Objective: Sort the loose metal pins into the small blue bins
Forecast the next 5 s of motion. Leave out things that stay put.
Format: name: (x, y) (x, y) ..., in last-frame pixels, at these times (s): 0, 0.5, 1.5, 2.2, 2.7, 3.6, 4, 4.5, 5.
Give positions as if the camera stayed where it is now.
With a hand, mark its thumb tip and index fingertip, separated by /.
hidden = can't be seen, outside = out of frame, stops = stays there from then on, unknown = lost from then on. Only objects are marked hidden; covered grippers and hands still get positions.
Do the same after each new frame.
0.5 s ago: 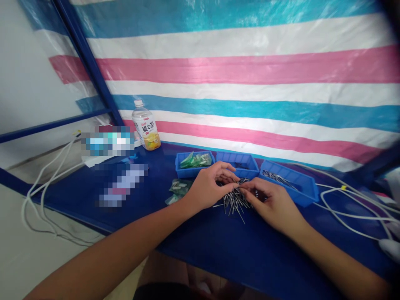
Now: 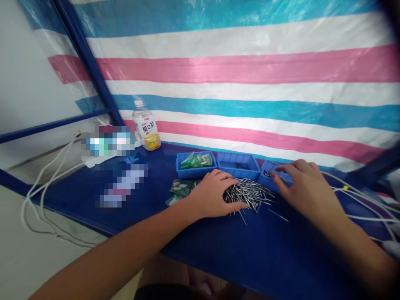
metal pin: hidden hidden hidden (242, 183) (244, 180) (239, 182) (244, 184) (242, 183) (254, 169)
left hand: (248, 208)/(242, 184) (239, 198)/(239, 185) (244, 195)/(244, 183) (240, 188)/(242, 181) (243, 188)/(245, 178) (238, 186)/(232, 177) (241, 190)/(234, 181) (240, 187)/(241, 183) (242, 196)/(240, 188)
right hand: (273, 175)/(275, 171) (247, 195)/(239, 189) (251, 189)/(246, 188) (248, 192)/(246, 192) (253, 189)/(247, 180) (247, 191)/(238, 186) (250, 187)/(249, 187) (246, 190)/(244, 192) (258, 180)/(258, 181)

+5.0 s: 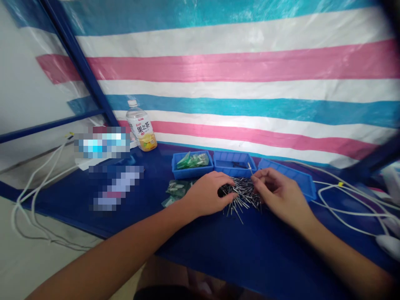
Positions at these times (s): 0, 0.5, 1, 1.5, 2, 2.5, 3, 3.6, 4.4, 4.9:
metal pin: (250, 168) (265, 173) hidden hidden hidden hidden hidden hidden hidden hidden
left hand: (238, 196)/(237, 187) (231, 192)/(233, 181) (223, 186)/(232, 182) (227, 182)/(234, 172) (242, 191)/(242, 183) (240, 186)/(241, 179) (238, 188)/(242, 183) (233, 190)/(234, 186) (238, 190)/(240, 166) (235, 196)/(235, 182)
right hand: (254, 179)/(254, 180) (264, 173)/(268, 173) (243, 191)/(243, 194) (244, 191)/(242, 191) (244, 194)/(244, 193) (250, 189)/(247, 180) (244, 190)/(240, 188) (243, 191)/(240, 190) (244, 194)/(245, 194) (264, 176)/(266, 163)

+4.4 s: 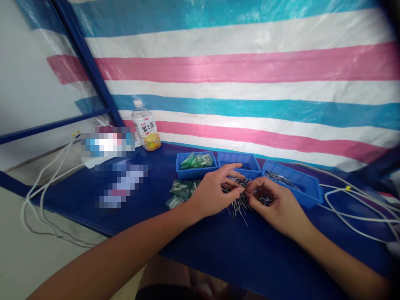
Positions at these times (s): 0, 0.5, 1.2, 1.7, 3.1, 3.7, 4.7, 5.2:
left hand: (243, 191)/(245, 167) (239, 197)/(239, 183) (236, 194)/(237, 190) (236, 194)/(238, 183) (242, 185)/(244, 183) (245, 192)/(240, 185) (246, 190)/(250, 180) (243, 188)/(246, 177)
right hand: (249, 196)/(250, 195) (269, 178)/(272, 165) (245, 195)/(239, 188) (248, 193)/(241, 192) (250, 194)/(246, 194) (250, 193)/(248, 191) (250, 190)/(250, 189) (246, 196)/(244, 194)

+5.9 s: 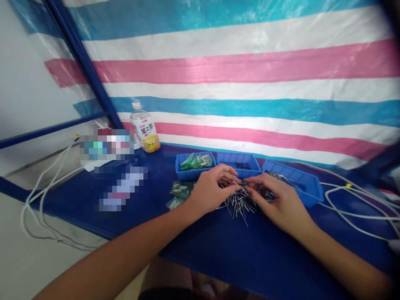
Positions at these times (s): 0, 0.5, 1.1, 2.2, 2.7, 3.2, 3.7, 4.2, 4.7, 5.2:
metal pin: (239, 183) (244, 184) (248, 187) (250, 173) hidden hidden hidden hidden hidden hidden
left hand: (241, 188)/(237, 177) (244, 188)/(241, 166) (246, 191)/(247, 172) (242, 181)/(240, 174) (238, 180)/(238, 177) (240, 182)/(241, 179) (240, 183)/(241, 180) (240, 183)/(242, 180) (243, 193)/(247, 182) (243, 190)/(243, 179)
right hand: (249, 190)/(245, 184) (248, 190)/(243, 193) (248, 192)/(241, 192) (248, 185)/(248, 196) (254, 181)/(252, 188) (245, 195)/(236, 191) (247, 194)/(241, 192) (250, 189)/(244, 186) (252, 188)/(250, 182) (247, 194)/(246, 190)

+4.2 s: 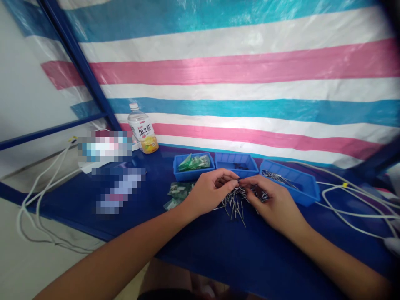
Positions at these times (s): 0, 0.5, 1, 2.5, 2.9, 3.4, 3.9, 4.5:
left hand: (237, 184)/(239, 180) (241, 194)/(244, 182) (240, 190)/(241, 179) (236, 188)/(225, 176) (234, 190)/(235, 172) (237, 191)/(241, 178) (236, 193)/(244, 180) (239, 191)/(246, 185)
right hand: (248, 189)/(241, 186) (249, 188)/(247, 183) (245, 195)/(243, 190) (246, 191)/(243, 188) (249, 190)/(246, 187) (246, 193)/(241, 191) (247, 196)/(246, 195) (247, 192)/(246, 191)

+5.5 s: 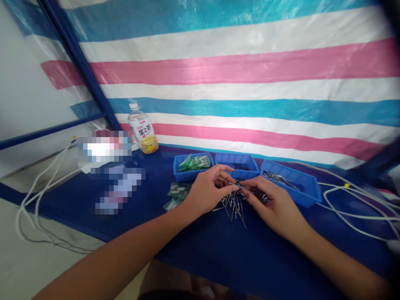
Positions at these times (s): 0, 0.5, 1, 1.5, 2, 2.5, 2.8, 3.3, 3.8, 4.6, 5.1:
metal pin: (239, 185) (242, 186) (269, 175) hidden hidden hidden hidden hidden hidden hidden hidden
left hand: (238, 189)/(234, 172) (238, 187)/(238, 169) (237, 200)/(238, 183) (226, 188)/(235, 180) (238, 190)/(242, 175) (243, 193)/(243, 175) (241, 192)/(244, 180) (242, 194)/(250, 186) (239, 191)/(241, 189) (240, 190)/(240, 171) (243, 191)/(247, 181)
right hand: (246, 193)/(241, 187) (246, 191)/(246, 200) (275, 167)/(264, 172) (260, 176)/(254, 180) (250, 189)/(249, 187) (248, 196)/(246, 187) (251, 192)/(250, 183) (248, 194)/(247, 194) (247, 196)/(248, 188) (249, 194)/(250, 183) (254, 191)/(255, 186)

